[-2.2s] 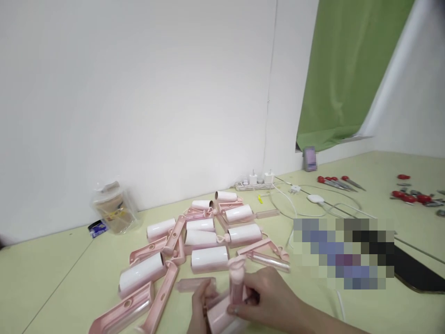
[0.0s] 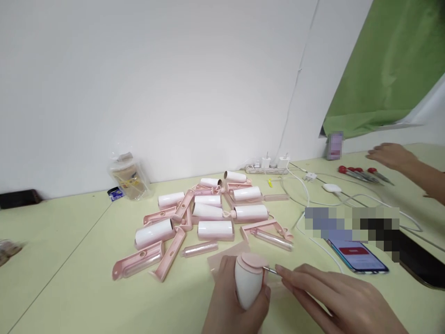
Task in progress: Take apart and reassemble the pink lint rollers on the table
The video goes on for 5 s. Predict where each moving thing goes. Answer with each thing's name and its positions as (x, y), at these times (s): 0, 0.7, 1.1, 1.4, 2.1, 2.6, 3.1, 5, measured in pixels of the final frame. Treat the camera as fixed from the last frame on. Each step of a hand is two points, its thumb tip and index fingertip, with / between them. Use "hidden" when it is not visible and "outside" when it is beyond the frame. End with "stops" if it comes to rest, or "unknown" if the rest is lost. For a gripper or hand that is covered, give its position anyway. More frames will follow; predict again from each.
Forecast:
white lint roll: (248, 283) (249, 232) (239, 217) (212, 215) (219, 254) (221, 269) (217, 271) (216, 256)
pink roller frame: (261, 274) (270, 242) (263, 225) (278, 237) (267, 235) (267, 235) (267, 235) (178, 251)
clear pink roller handle: (293, 243) (293, 243) (293, 243) (293, 243) (293, 243) (293, 243) (293, 243) (273, 238)
thin metal prying tool: (274, 271) (279, 228) (264, 209) (288, 229) (258, 258) (261, 277) (264, 272) (288, 230)
round pink end plug: hidden hidden hidden hidden (228, 247) (230, 259) (228, 259) (193, 236)
left hand: (263, 282)/(256, 273) (264, 222)/(248, 220) (256, 203)/(243, 199) (218, 194)/(218, 203) (223, 259)/(221, 246) (224, 277)/(222, 264) (216, 277)/(216, 265) (185, 254)/(188, 240)
right hand: (297, 287)/(277, 272) (280, 229)/(276, 229) (265, 212)/(267, 215) (283, 230)/(284, 237) (259, 259)/(251, 261) (263, 279)/(254, 279) (270, 274)/(263, 277) (296, 248)/(286, 235)

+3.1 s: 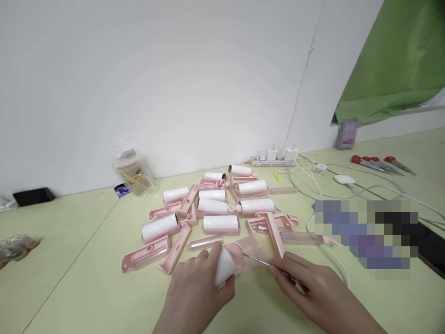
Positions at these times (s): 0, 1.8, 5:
white lint roll: (223, 265) (221, 252) (221, 252)
pink roller frame: (275, 235) (182, 247) hidden
clear pink roller handle: (302, 238) (280, 232) (273, 231)
thin metal prying tool: (271, 267) (296, 224) (290, 181)
round pink end plug: (234, 254) (198, 232) hidden
left hand: (222, 272)/(222, 259) (190, 250)/(193, 235) (241, 192)/(252, 187)
right hand: (278, 269)/(271, 272) (305, 243)/(294, 230) (296, 186)/(289, 187)

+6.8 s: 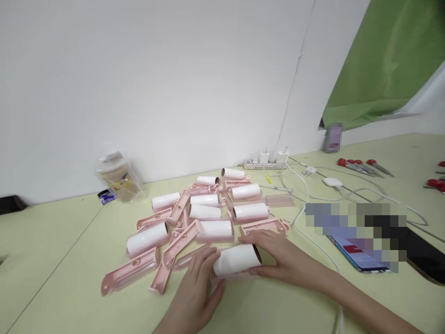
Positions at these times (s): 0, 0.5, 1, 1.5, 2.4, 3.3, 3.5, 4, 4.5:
white lint roll: (236, 260) (245, 307) outside (242, 314) (236, 306) (214, 278) (216, 283) (215, 292) (197, 304)
round pink end plug: hidden (221, 265) hidden hidden (237, 293) hidden hidden hidden hidden
round pink end plug: hidden (235, 253) hidden hidden hidden (233, 310) (229, 311) (224, 330) hidden
left hand: (217, 281)/(221, 256) (233, 315)/(229, 273) outside/(246, 315) outside/(238, 291) (233, 330)/(224, 301) (202, 271)/(199, 247) (204, 273)/(205, 252) (207, 277)/(212, 266) (196, 268)/(209, 297)
right hand: (253, 273)/(239, 242) outside/(234, 276) (224, 275)/(227, 267) (225, 281)/(225, 278) (225, 305)/(222, 283) (241, 312)/(235, 302) (238, 316)/(230, 318) (228, 330)/(222, 321) (198, 295)/(188, 286)

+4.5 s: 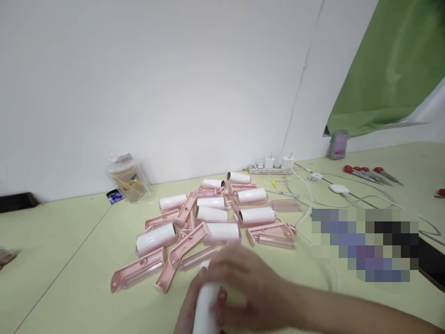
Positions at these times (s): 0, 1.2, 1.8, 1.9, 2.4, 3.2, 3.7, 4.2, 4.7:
white lint roll: (207, 302) (233, 223) (237, 246) (233, 266) outside (237, 305) (230, 315) (249, 271) (242, 291)
pink roller frame: (188, 243) (259, 230) (257, 255) (250, 280) outside (259, 296) (243, 298) (257, 253) (242, 277)
translucent roller cover: (224, 262) (224, 262) (224, 262) (224, 262) (224, 262) (224, 262) (224, 262) (224, 262) (245, 294)
left hand: (205, 267)/(218, 296) (230, 199)/(236, 201) (266, 243)/(237, 210) (263, 285)/(241, 231) outside/(250, 319) outside/(257, 283) outside/(243, 280) (231, 305)/(236, 269) (234, 313)/(229, 271)
right hand: (211, 291)/(201, 282) (238, 190)/(247, 194) (241, 210)/(239, 208) (251, 250)/(241, 236) outside (268, 321)/(248, 277) outside/(234, 288) (265, 268)/(257, 242) (262, 284)/(245, 275)

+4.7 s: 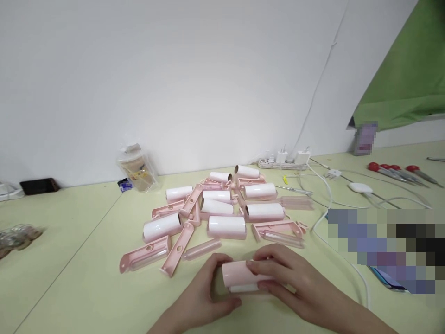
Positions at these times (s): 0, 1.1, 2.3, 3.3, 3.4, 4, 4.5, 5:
white lint roll: (245, 286) (253, 295) (252, 294) (249, 295) (247, 296) (245, 298) (248, 297) (249, 301)
pink roller frame: (245, 273) (251, 279) (252, 280) (241, 283) (242, 283) (238, 282) (243, 282) (245, 285)
clear pink roller handle: (283, 238) (287, 243) (253, 263) hidden hidden (241, 271) (246, 273) (251, 274)
translucent roller cover: (248, 292) (248, 308) (247, 302) (250, 303) (248, 304) (248, 305) (250, 303) (250, 307)
left hand: (235, 305)/(232, 265) (228, 306)/(228, 270) (232, 308)/(228, 273) (231, 315)/(228, 276) (229, 313)/(227, 276) stops
right hand: (266, 281)/(248, 271) (296, 246)/(290, 241) (254, 260)/(263, 264) (260, 280)/(248, 288) (259, 284)/(263, 297) (230, 271)/(230, 272) (231, 274)/(274, 303) (259, 226)/(234, 250)

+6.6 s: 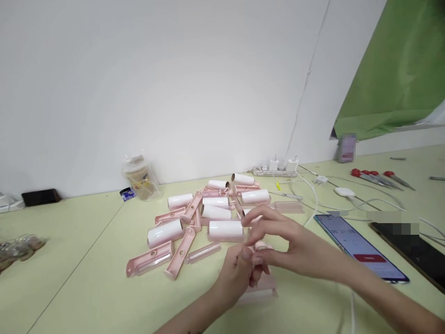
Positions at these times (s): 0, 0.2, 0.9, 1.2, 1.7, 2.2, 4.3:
white lint roll: (256, 294) (255, 296) (257, 300) (259, 300) (260, 302) (260, 301) (257, 309)
pink roller frame: (259, 282) (259, 284) (258, 288) (260, 288) (259, 288) (260, 287) (263, 299)
pink handle cap with loop: (260, 246) (254, 246) (251, 244) (251, 244) (252, 247) (255, 234) (253, 258)
translucent roller cover: (257, 300) (256, 301) (258, 306) (259, 306) (260, 308) (260, 307) (258, 316)
left hand: (245, 245)/(262, 275) (239, 247)/(256, 274) (244, 243)/(257, 274) (257, 241)/(251, 264) (248, 248)/(248, 274) (247, 248)/(256, 276) (262, 282)/(254, 278)
right hand: (257, 257)/(250, 251) (251, 258)/(244, 247) (247, 260)/(247, 258) (244, 256)/(243, 255) (239, 254)/(243, 258) (240, 250)/(217, 258) (240, 262)/(227, 262)

